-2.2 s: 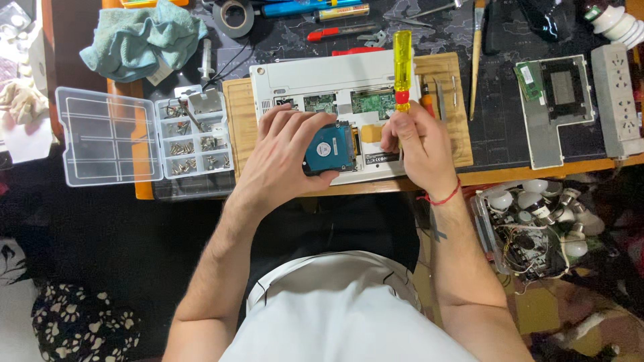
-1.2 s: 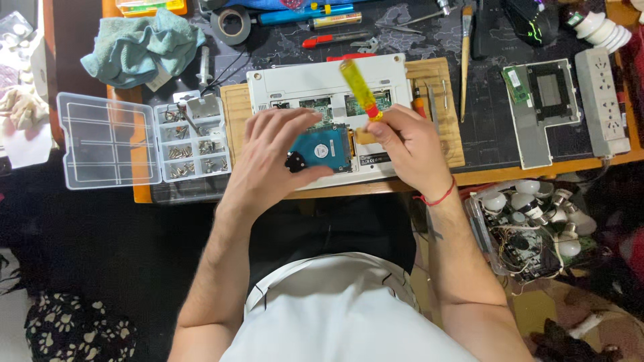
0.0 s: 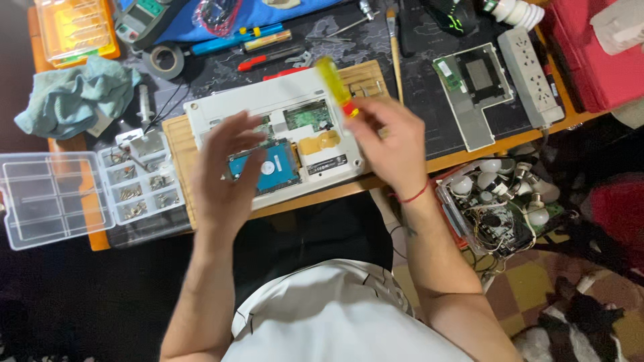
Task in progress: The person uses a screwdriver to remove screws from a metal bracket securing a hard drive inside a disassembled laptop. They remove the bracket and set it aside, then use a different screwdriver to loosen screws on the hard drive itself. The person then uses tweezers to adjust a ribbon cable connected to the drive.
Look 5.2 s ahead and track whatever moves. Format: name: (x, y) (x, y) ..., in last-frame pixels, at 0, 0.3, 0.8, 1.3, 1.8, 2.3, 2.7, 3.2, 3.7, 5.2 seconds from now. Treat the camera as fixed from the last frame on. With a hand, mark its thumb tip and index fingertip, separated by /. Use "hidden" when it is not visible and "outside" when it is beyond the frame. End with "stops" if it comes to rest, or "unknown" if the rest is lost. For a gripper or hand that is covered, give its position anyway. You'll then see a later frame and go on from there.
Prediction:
yellow-handled screwdriver: (342, 98) (374, 73) (341, 50) (330, 56) stops
left hand: (264, 149)/(244, 114) (211, 158)/(212, 152) (208, 169)/(213, 160) (208, 168)/(215, 159) (201, 161)/(208, 150) (202, 162)/(209, 150) (204, 163)/(210, 151) (254, 202)/(230, 148) (253, 197)/(226, 142) (250, 204)/(220, 147)
right hand: (342, 119)/(348, 104) (379, 81)/(381, 69) (351, 46)/(347, 44) (323, 66)/(320, 57) (265, 198)/(246, 146) (269, 197)/(251, 143) (276, 190)/(257, 134) (277, 189)/(259, 134) (256, 198)/(236, 143) (308, 133)/(294, 122)

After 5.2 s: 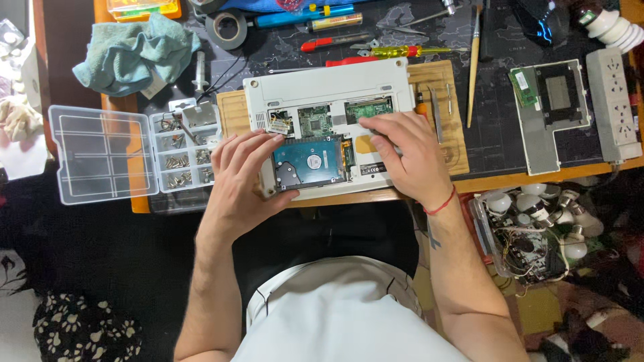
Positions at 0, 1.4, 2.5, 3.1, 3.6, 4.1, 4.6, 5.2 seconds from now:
metal tweezers: (436, 114) (442, 112) (425, 122) (361, 158) (365, 164) (385, 145) (384, 158) (369, 165)
left hand: (296, 197)/(280, 136) (272, 181)/(278, 168) (273, 182)/(281, 170) (330, 159)/(335, 153) (328, 156)/(334, 155) (283, 145)/(288, 135) (282, 159)/(288, 149) (282, 154)/(293, 148)
right hand: (374, 137)/(360, 122) (449, 122)/(452, 119) (425, 123)/(433, 116) (349, 159)/(350, 153) (347, 164)/(346, 159) (368, 143)/(371, 140) (367, 149)/(377, 153) (355, 149)/(363, 161)

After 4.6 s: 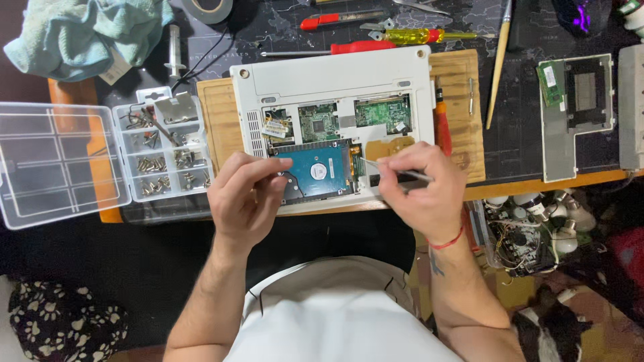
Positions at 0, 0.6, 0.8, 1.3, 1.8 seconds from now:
metal tweezers: (399, 170) (381, 178) stops
right hand: (380, 161)/(392, 167) (368, 162)/(377, 177) (368, 162)/(375, 175) (367, 162)/(371, 176) (368, 164)/(372, 180)

